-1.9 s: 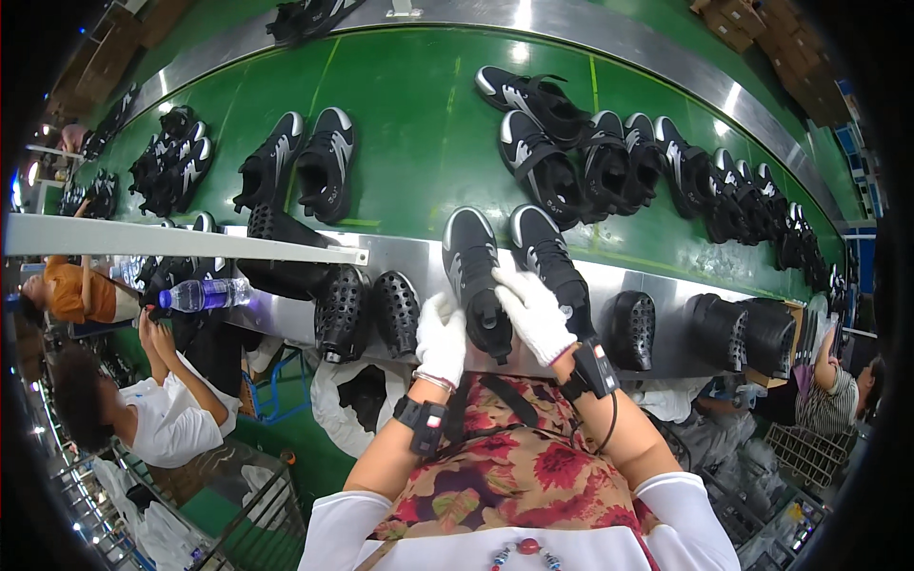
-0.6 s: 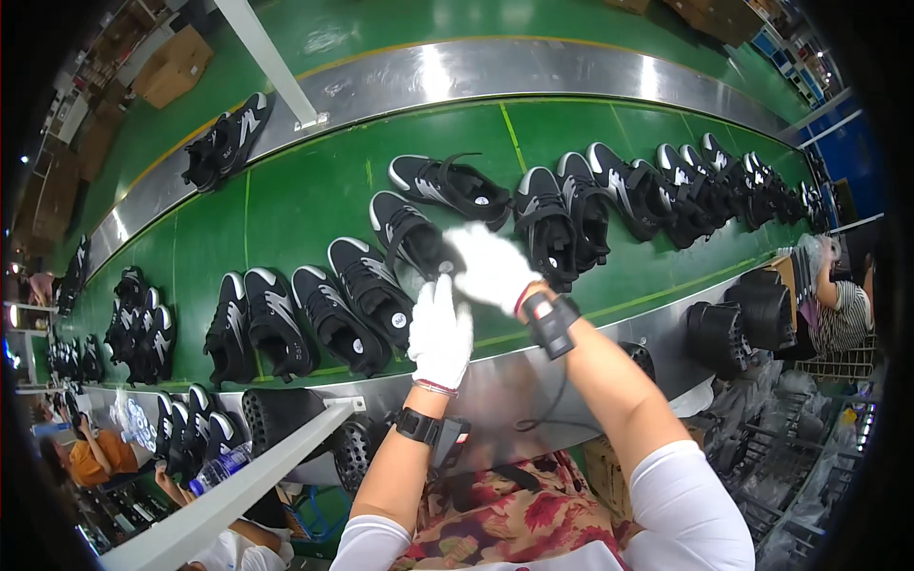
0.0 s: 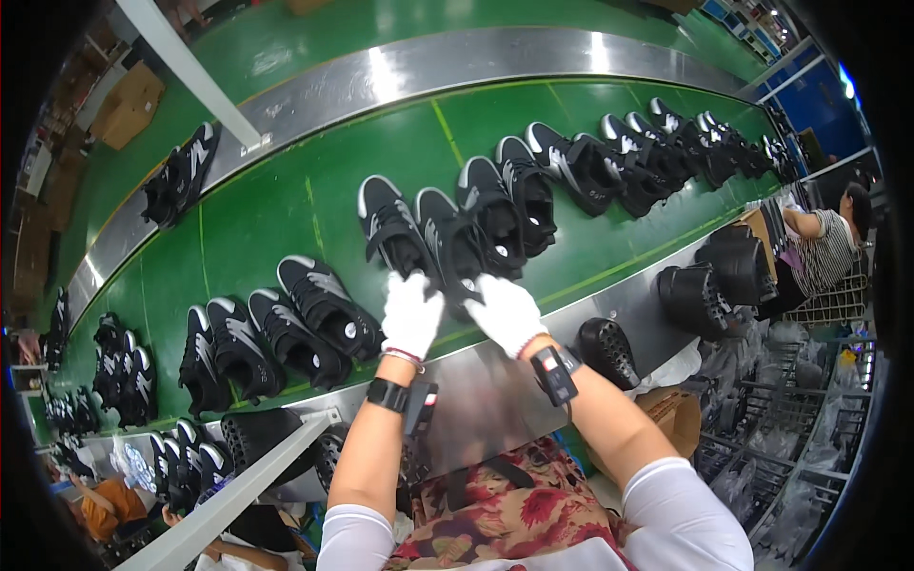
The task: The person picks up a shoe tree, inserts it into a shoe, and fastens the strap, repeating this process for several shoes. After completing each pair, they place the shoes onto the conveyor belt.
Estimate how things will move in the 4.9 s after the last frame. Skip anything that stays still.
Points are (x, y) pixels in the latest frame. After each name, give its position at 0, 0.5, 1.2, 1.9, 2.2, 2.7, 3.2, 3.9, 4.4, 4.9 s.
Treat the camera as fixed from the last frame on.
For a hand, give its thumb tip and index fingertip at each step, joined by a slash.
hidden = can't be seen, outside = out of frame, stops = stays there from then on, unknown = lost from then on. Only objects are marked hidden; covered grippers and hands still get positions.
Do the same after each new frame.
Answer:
black and gray strap sneaker: (396, 233) (463, 307) (457, 355) (457, 355) (457, 355) (457, 355) (457, 355) (457, 355) (465, 361) (472, 369)
black and gray strap sneaker: (451, 250) (518, 322) (525, 361) (540, 358) (533, 362) (518, 345) (512, 344) (513, 361) (529, 345) (542, 336)
black perforated shoe tree: (608, 351) (608, 351) (603, 348) (547, 418) (600, 403) (538, 393) hidden hidden hidden hidden
black perforated shoe tree: (378, 436) (378, 436) (378, 436) (378, 436) (378, 436) (378, 436) (378, 436) (378, 436) (378, 436) (399, 424)
left hand: (442, 293)/(427, 279) (499, 370)/(481, 356) (541, 435)/(543, 407) (553, 404)/(541, 381) (553, 406)/(544, 385) (530, 380)/(528, 364) (529, 389)/(533, 375) (505, 396)/(494, 381) (503, 414)/(498, 401) (406, 455)/(389, 450)
right hand: (468, 299)/(476, 287) (526, 384)/(538, 369) (620, 385)/(613, 375) (574, 455)/(578, 418) (604, 430)/(610, 408) (550, 399)/(558, 388) (535, 374)/(541, 353) (537, 379)/(536, 377) (561, 353)/(557, 335) (434, 462)/(424, 439)

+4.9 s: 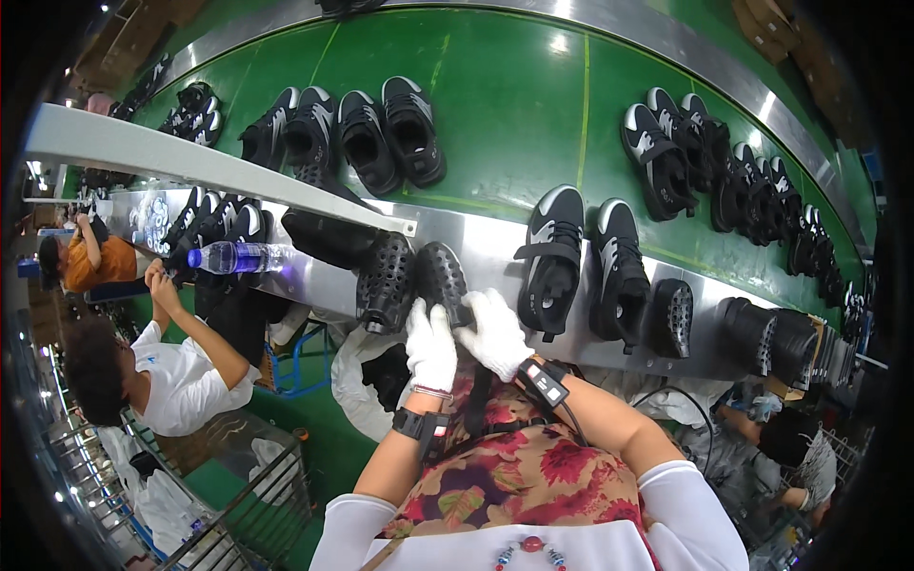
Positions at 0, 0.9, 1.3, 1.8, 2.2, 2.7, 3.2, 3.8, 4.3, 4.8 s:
black and gray strap sneaker: (551, 260) (557, 255) (556, 249) (540, 250) (544, 251) (547, 255) (552, 267) (553, 267) (501, 191) (468, 137)
black and gray strap sneaker: (618, 271) (618, 271) (618, 271) (618, 271) (618, 271) (618, 271) (618, 271) (640, 264) (559, 200) (520, 138)
black and gray strap sneaker: (657, 161) (657, 161) (657, 161) (657, 161) (657, 161) (657, 161) (657, 161) (657, 161) (657, 161) (627, 149)
black and gray strap sneaker: (680, 138) (680, 138) (680, 138) (680, 138) (680, 138) (680, 138) (680, 138) (680, 138) (680, 138) (660, 130)
black perforated shoe tree: (443, 283) (616, 328) (583, 329) hidden hidden hidden hidden hidden hidden hidden
left hand: (437, 310)/(419, 300) (542, 311)/(544, 290) (557, 288)/(561, 265) (542, 287)/(551, 269) (549, 288)/(557, 273) (558, 295)/(565, 282) (522, 279)/(499, 257) (537, 296)/(521, 273) (494, 212)/(473, 212) (529, 210)/(521, 180)
right hand: (460, 330)/(465, 302) (601, 359)/(617, 324) (586, 337)/(602, 319) (544, 305)/(574, 278) (546, 308)/(571, 271) (561, 296)/(575, 272) (578, 281)/(574, 266) (616, 306)/(619, 291) (559, 261)/(562, 242) (650, 194)/(654, 178)

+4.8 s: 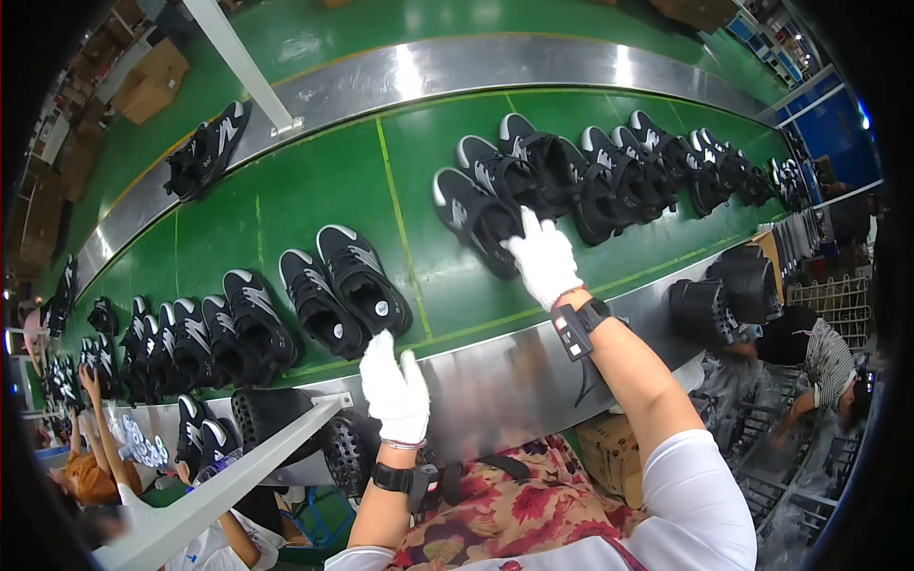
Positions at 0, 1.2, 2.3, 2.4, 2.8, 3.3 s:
black and gray strap sneaker: (478, 221) (481, 342) stops
black and gray strap sneaker: (504, 178) (567, 349) (556, 336) (557, 338) (552, 348) (547, 358)
black perforated shoe tree: hidden (611, 342) (579, 411) (572, 400) hidden hidden
left hand: (403, 354)/(381, 333) (555, 416)/(554, 388) (539, 359)/(537, 343) (543, 364)/(540, 350) (539, 377)/(536, 360) (522, 391)/(520, 372)
right hand: (520, 256)/(518, 236) (627, 380)/(624, 373) (595, 423)/(599, 400) (586, 415)/(592, 393) (546, 391)/(565, 366) (561, 360)/(559, 352)

